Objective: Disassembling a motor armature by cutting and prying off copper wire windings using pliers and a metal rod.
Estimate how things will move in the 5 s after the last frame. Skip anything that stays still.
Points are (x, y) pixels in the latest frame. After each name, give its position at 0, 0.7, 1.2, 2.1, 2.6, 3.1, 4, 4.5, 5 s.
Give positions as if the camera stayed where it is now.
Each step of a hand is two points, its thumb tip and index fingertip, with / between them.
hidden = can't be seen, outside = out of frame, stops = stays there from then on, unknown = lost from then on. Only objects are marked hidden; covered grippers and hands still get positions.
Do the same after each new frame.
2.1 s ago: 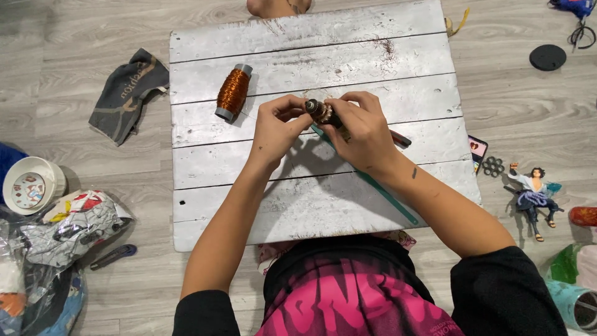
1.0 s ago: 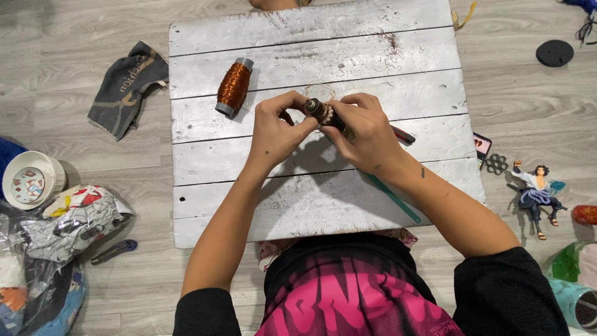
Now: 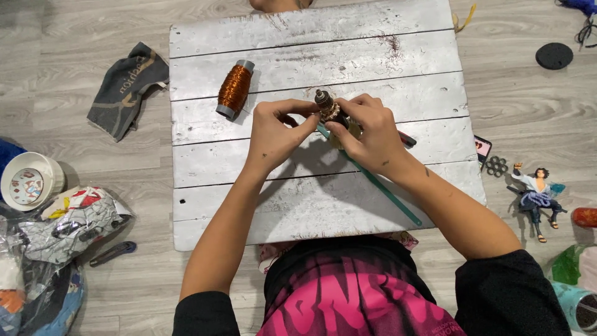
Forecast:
motor armature with cream fan: (333, 117) (332, 117) (331, 118) (329, 118) (326, 105) (327, 111) (308, 99) (311, 107) (314, 108)
left hand: (318, 115)/(319, 105) (315, 116)/(318, 110) (314, 116)/(317, 113) (335, 135)/(338, 92) (340, 120)/(328, 94) (346, 120)/(331, 89) (321, 105)/(306, 90) (322, 109)/(310, 91) (317, 112)/(314, 92)
right hand: (326, 126)/(333, 102) (323, 126)/(329, 103) (322, 127)/(326, 105) (336, 118)/(317, 95) (340, 97)/(338, 90) (343, 99)/(346, 98) (358, 87)/(352, 101) (333, 108)/(323, 87) (337, 108)/(327, 93)

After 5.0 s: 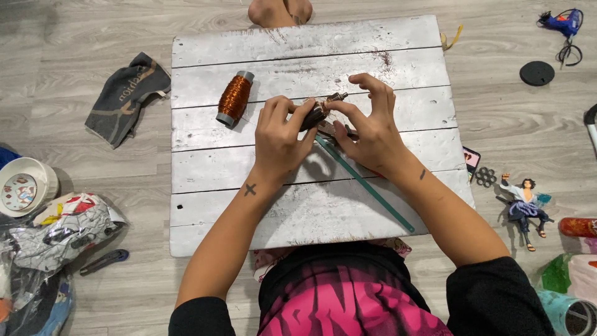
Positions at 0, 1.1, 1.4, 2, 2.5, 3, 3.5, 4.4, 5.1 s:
motor armature with cream fan: (312, 117) (319, 122) (319, 123) (321, 124) (319, 126) (322, 129) (324, 134) (323, 134) (325, 140)
left hand: (315, 121)/(313, 101) (335, 122)/(319, 107) (334, 124)/(318, 107) (333, 129)/(318, 112) (331, 130)/(317, 117) (334, 134)/(323, 122) (330, 145)/(329, 133) (332, 143)/(326, 140) (332, 147)/(333, 144)
right hand: (335, 117)/(326, 103) (335, 115)/(338, 113) (338, 113)/(339, 115) (342, 111)/(340, 113) (335, 111)/(335, 116) (337, 111)/(336, 111) (340, 120)/(338, 120) (337, 128)/(338, 123) (342, 124)/(339, 129)

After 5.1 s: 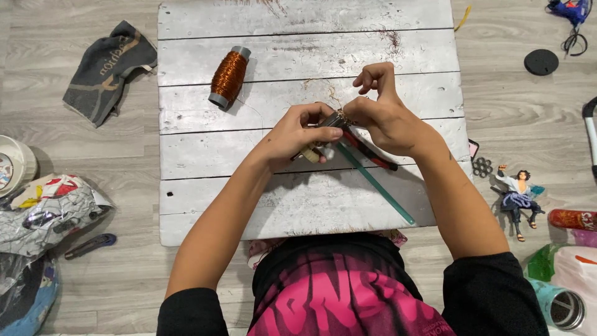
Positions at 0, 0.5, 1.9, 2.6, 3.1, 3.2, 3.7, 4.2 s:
motor armature with cream fan: (330, 125) (338, 127) (327, 110) (326, 110) (329, 113) (329, 114) (332, 113) (320, 108)
left hand: (338, 134)/(338, 128) (345, 139)/(340, 131) (338, 124)/(330, 103) (338, 127)/(330, 104) (340, 126)/(332, 102) (341, 125)/(333, 102) (343, 123)/(335, 101) (325, 121)/(323, 100)
right hand: (352, 108)/(348, 114) (377, 101)/(370, 98) (350, 104)/(349, 102) (347, 107)/(348, 102) (353, 108)/(353, 105) (349, 105)/(352, 103) (358, 110)/(350, 94) (358, 94)/(358, 96)

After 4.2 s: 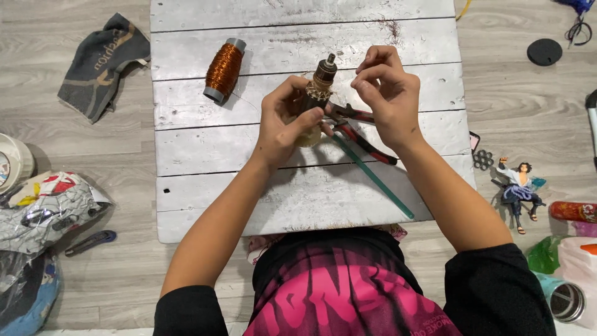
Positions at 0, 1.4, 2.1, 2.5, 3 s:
motor armature with cream fan: (315, 103) (321, 111) (316, 110) (312, 108) (286, 116)
left hand: (321, 116)/(318, 95) (320, 109)/(338, 102) (315, 104)/(335, 104) (309, 101)/(332, 100) (270, 100)/(313, 104)
right hand: (355, 87)/(355, 90) (341, 114)/(331, 96) (349, 111)/(332, 95) (351, 97)/(346, 79) (347, 144)/(362, 131)

